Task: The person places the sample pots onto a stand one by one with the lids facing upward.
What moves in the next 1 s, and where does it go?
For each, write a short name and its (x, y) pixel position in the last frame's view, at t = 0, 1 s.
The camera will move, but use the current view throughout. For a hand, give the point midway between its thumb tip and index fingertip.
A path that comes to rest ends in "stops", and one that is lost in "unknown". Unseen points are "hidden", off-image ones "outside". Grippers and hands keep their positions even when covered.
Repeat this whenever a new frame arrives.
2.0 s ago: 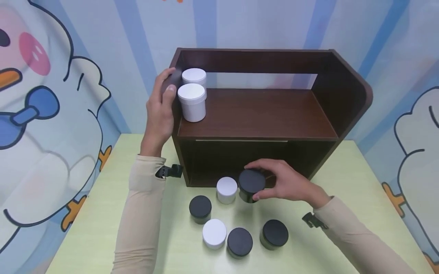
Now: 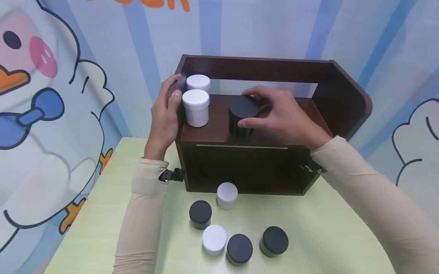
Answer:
black sample pot: (243, 116) (232, 93)
right hand: (239, 113) (229, 88)

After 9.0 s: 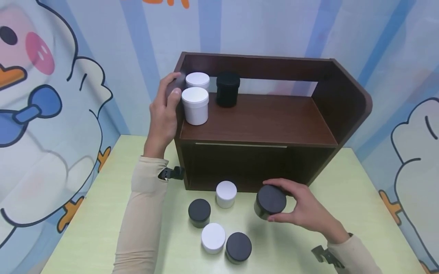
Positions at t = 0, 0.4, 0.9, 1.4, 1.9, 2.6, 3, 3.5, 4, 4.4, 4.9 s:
black sample pot: (270, 202) (269, 195) (265, 179) (259, 168) (255, 146) (244, 117) (238, 110) (232, 106) (230, 106) stops
right hand: (261, 196) (260, 190) (256, 176) (251, 165) (248, 143) (238, 113) (232, 106) (228, 101) stops

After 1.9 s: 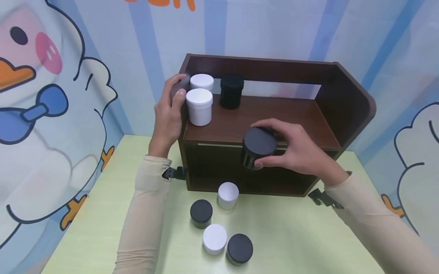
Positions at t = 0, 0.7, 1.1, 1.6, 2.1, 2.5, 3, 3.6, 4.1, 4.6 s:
black sample pot: (259, 148) (248, 118) (242, 112) (236, 108) (233, 107) stops
right hand: (251, 145) (241, 114) (236, 107) (232, 102) (230, 101) (229, 102) (229, 102) (230, 102) (247, 100) (265, 115)

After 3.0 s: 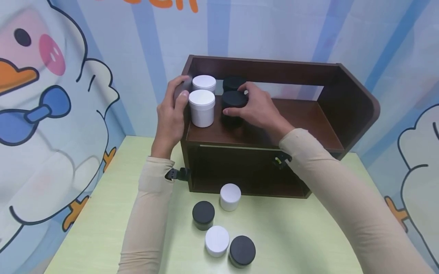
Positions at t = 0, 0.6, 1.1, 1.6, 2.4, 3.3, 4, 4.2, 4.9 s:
right hand: (231, 104) (232, 103) (250, 101) (268, 116) (267, 192) (242, 223) (236, 237) (237, 240) (236, 243)

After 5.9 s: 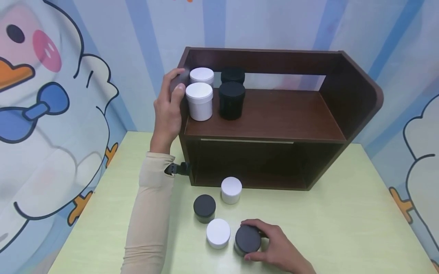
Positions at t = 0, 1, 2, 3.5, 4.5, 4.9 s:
black sample pot: (248, 241) (260, 219) (269, 201) (275, 138) (266, 94) (262, 89)
right hand: (241, 232) (251, 212) (260, 194) (267, 130) (259, 86) (256, 81)

